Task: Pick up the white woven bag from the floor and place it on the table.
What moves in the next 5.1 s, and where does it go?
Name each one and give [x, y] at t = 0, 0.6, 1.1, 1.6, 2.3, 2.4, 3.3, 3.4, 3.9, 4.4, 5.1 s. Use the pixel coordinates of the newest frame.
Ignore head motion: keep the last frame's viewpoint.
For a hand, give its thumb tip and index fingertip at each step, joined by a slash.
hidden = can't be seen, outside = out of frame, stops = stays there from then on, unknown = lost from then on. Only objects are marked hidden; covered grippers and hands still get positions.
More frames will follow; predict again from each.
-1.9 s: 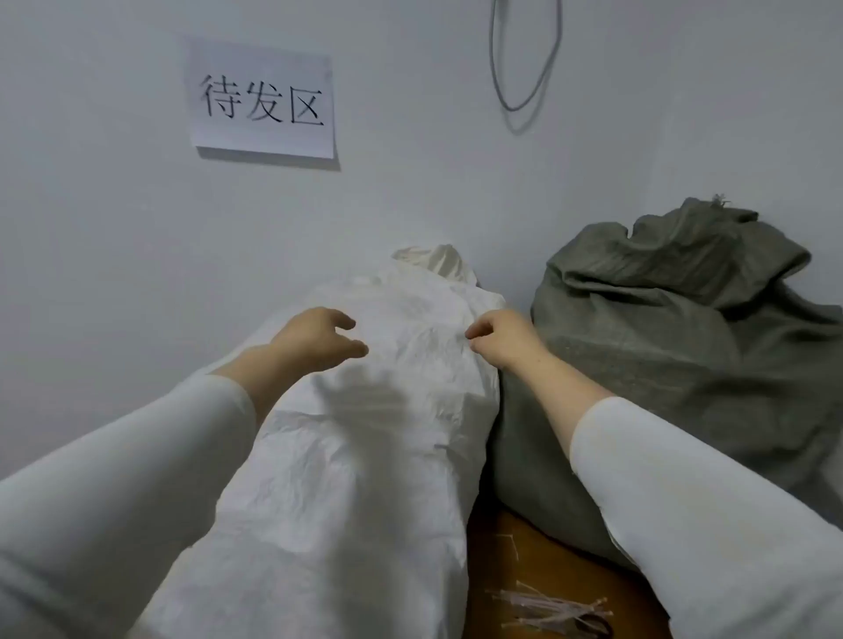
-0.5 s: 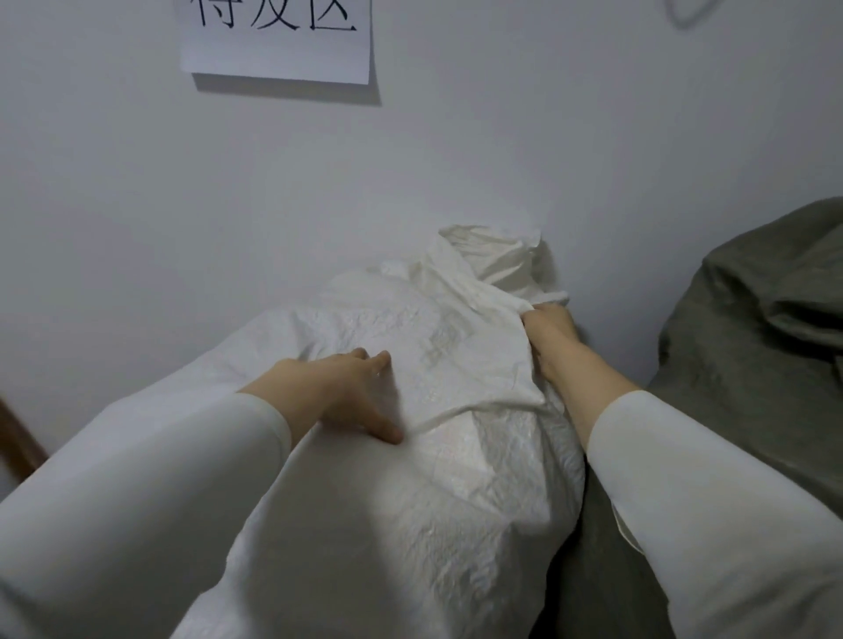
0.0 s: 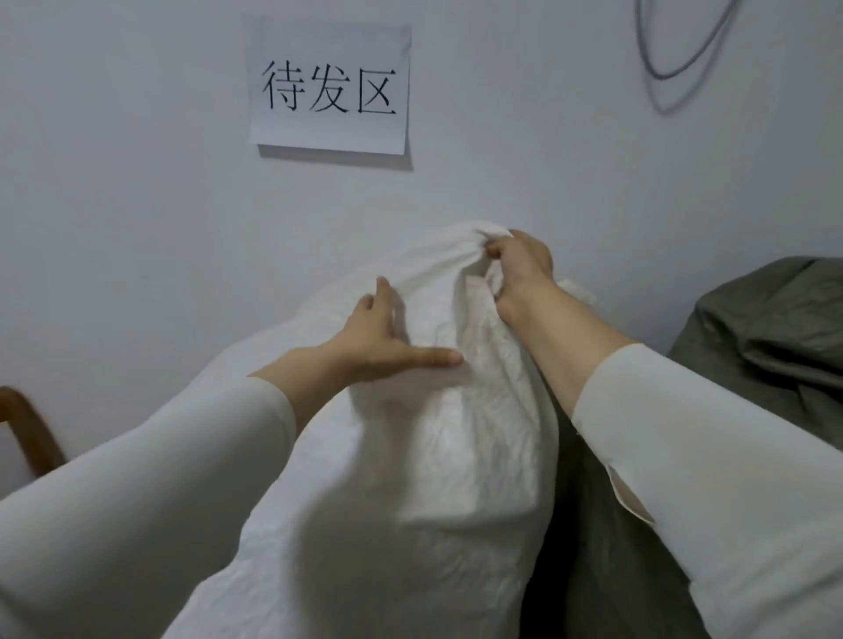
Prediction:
white woven bag: [395, 441] [369, 458] [358, 456] [288, 448] outside hidden hidden hidden hidden hidden hidden
left hand: [458, 359]/[380, 276] [375, 287]/[370, 305] [373, 294]/[355, 312] [283, 442]/[257, 334] outside outside unknown
right hand: [484, 257]/[485, 246] [462, 264]/[449, 228] [398, 335]/[422, 318] [426, 272]/[421, 287] outside unknown

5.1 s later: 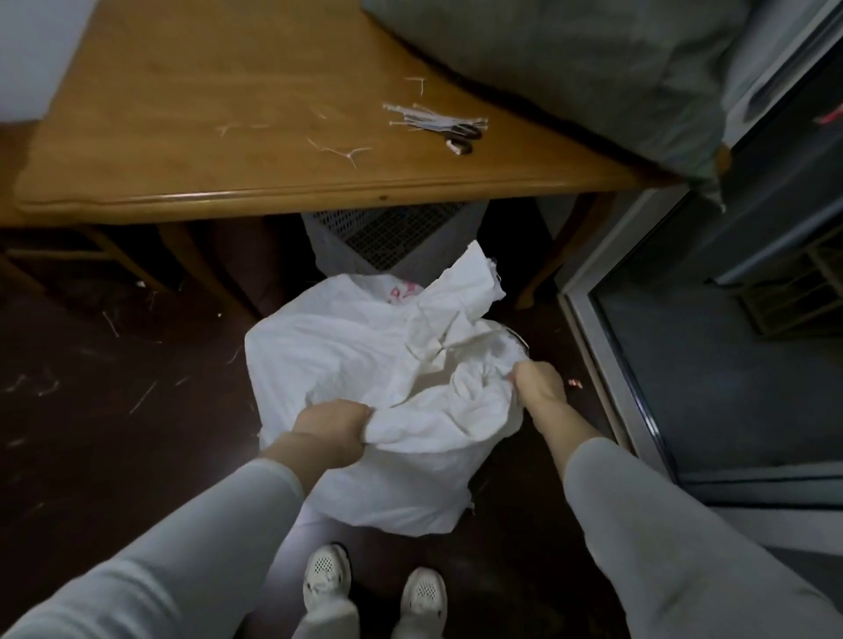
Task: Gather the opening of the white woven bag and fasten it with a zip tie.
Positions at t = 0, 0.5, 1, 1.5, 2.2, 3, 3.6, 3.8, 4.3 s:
white woven bag: [389, 395] [390, 401] [370, 403] [297, 363] [118, 313] [94, 252] [62, 244] [35, 235] [5, 225]
left hand: [363, 432]/[365, 419] [349, 495]/[359, 470] [344, 414]/[350, 355] [239, 265]/[231, 280] [30, 262]/[30, 273] outside outside outside outside/[8, 101]
right hand: [517, 367]/[514, 377] [434, 416]/[455, 406] [436, 407]/[447, 393] [356, 285]/[357, 293] [147, 255]/[173, 249] [155, 68]/[183, 55] [82, 93]/[79, 86] [53, 171]/outside [45, 110]/[74, 129]

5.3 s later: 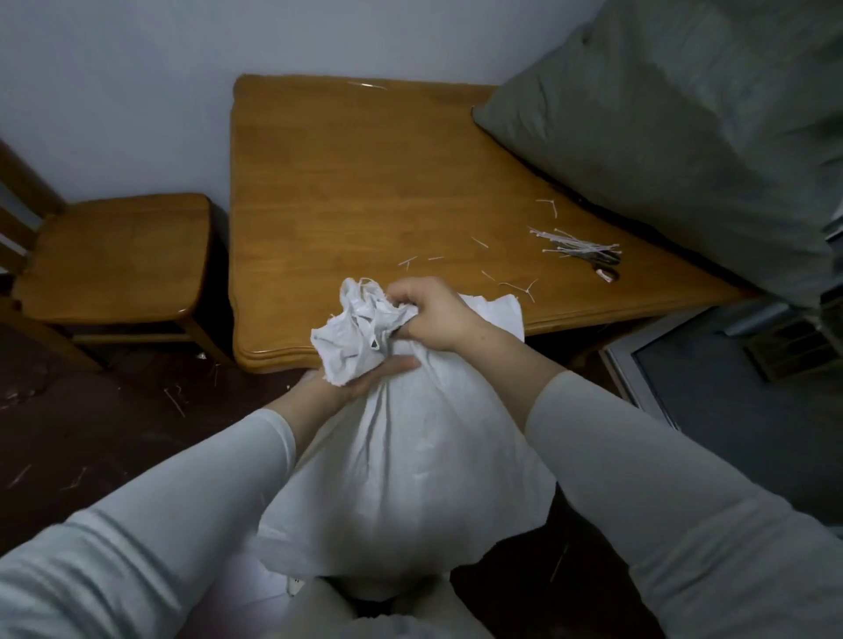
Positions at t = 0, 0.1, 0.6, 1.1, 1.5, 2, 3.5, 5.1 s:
white woven bag: [408, 448] [409, 450] [419, 448] [401, 460] [412, 470] [414, 469] [425, 445] [428, 451]
left hand: [417, 355]/[376, 327] [397, 362]/[335, 363] [407, 353]/[370, 321] [347, 313]/[339, 368] [422, 380]/[418, 354] [400, 389]/[372, 384] [462, 354]/[423, 335] [461, 398]/[445, 403]
right hand: [392, 339]/[393, 323] [397, 347]/[385, 304] [460, 358]/[472, 345] [445, 372]/[439, 366] [437, 353]/[413, 338] [510, 347]/[490, 350] [480, 374]/[499, 316] [444, 387]/[455, 393]

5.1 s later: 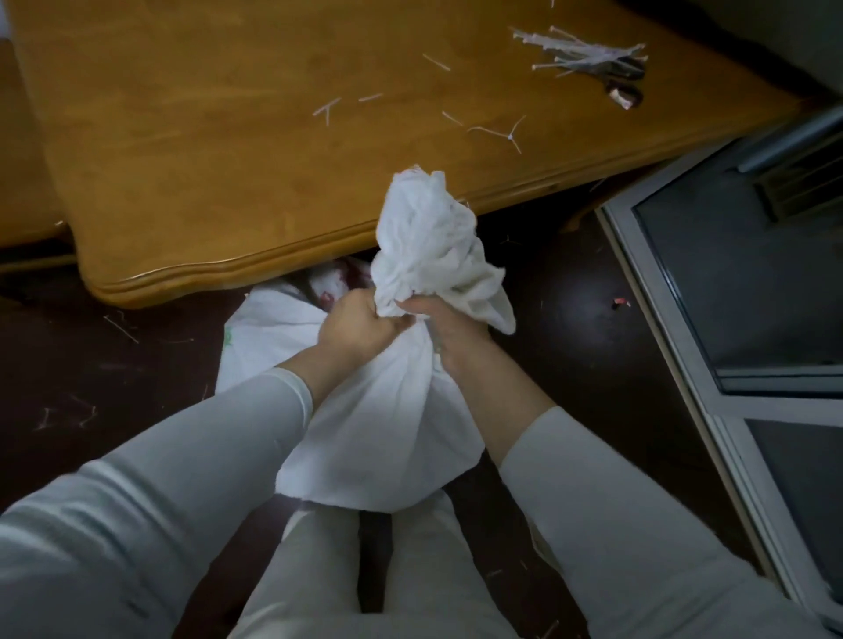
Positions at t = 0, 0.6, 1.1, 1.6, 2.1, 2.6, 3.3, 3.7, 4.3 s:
white woven bag: [389, 375] [373, 375] [381, 367] [389, 383] [390, 365] [418, 358] [435, 331] [432, 338] [420, 353]
bunch of white zip ties: [580, 53] [580, 53] [580, 53] [580, 53] [580, 53] [580, 53] [580, 53] [562, 48] [455, 100]
left hand: [422, 308]/[404, 314] [402, 345]/[383, 303] [404, 339]/[409, 309] [402, 311]/[391, 288] [446, 340]/[436, 274] [464, 297]/[458, 264] [466, 274]/[442, 256] [457, 280]/[436, 262] [449, 295]/[430, 284]
right hand: [401, 292]/[420, 294] [390, 296]/[400, 282] unknown

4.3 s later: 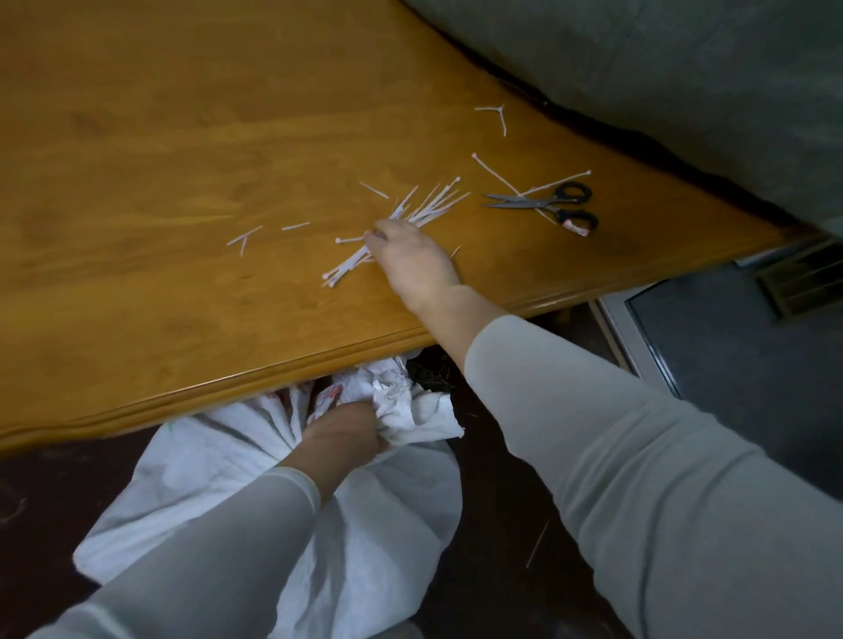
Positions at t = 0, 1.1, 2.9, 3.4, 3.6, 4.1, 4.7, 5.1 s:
white woven bag: [342, 507] [281, 570] [287, 541] [276, 569] [274, 561] [239, 592] [280, 555] [298, 541]
single white zip tie: hidden [450, 397] hidden hidden hidden [278, 541] [311, 489] [325, 472]
left hand: [384, 434]/[367, 414] [326, 505]/[326, 466] [300, 461]/[304, 435] [329, 478]/[299, 464] [330, 478]/[311, 482] [267, 525]/[275, 536] [300, 483]/[298, 476] [314, 468]/[321, 469]
right hand: [384, 241]/[371, 222] [497, 426]/[500, 410] [344, 475]/[337, 474] [296, 524]/[290, 517] [292, 508]/[297, 517] [277, 550]/[279, 535] [317, 499]/[320, 489] [331, 478]/[335, 472]

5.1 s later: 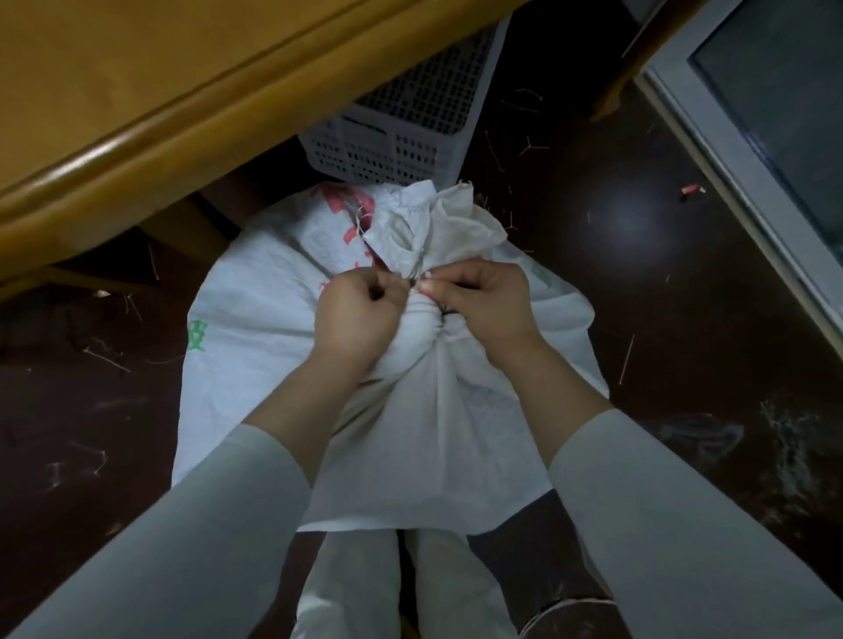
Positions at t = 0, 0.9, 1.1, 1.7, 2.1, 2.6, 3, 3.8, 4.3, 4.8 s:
white woven bag: [408, 369] [408, 365] [409, 358] [403, 354] [401, 359] [395, 358] [391, 361] [398, 361] [393, 358] [390, 352]
single white zip tie: [412, 281] [429, 258] [425, 259] [416, 252] [414, 257] [417, 260] [414, 259] [418, 261] [416, 255] [410, 245]
left hand: [398, 278]/[406, 281] [425, 264]/[422, 272] [415, 255]/[418, 254] [414, 255]/[415, 257] [412, 261]/[417, 260] [409, 255]/[417, 261] [405, 259]/[414, 265] [408, 261]/[420, 268] [412, 257]/[417, 257] [405, 252]/[408, 248]
right hand: [424, 287]/[426, 279] [437, 277]/[431, 263] [427, 272]/[433, 260] [401, 269]/[418, 256] [398, 272]/[419, 256] [416, 260]/[417, 257] [416, 265]/[418, 264] [416, 267]/[422, 268] [416, 263]/[417, 256] [411, 250]/[413, 245]

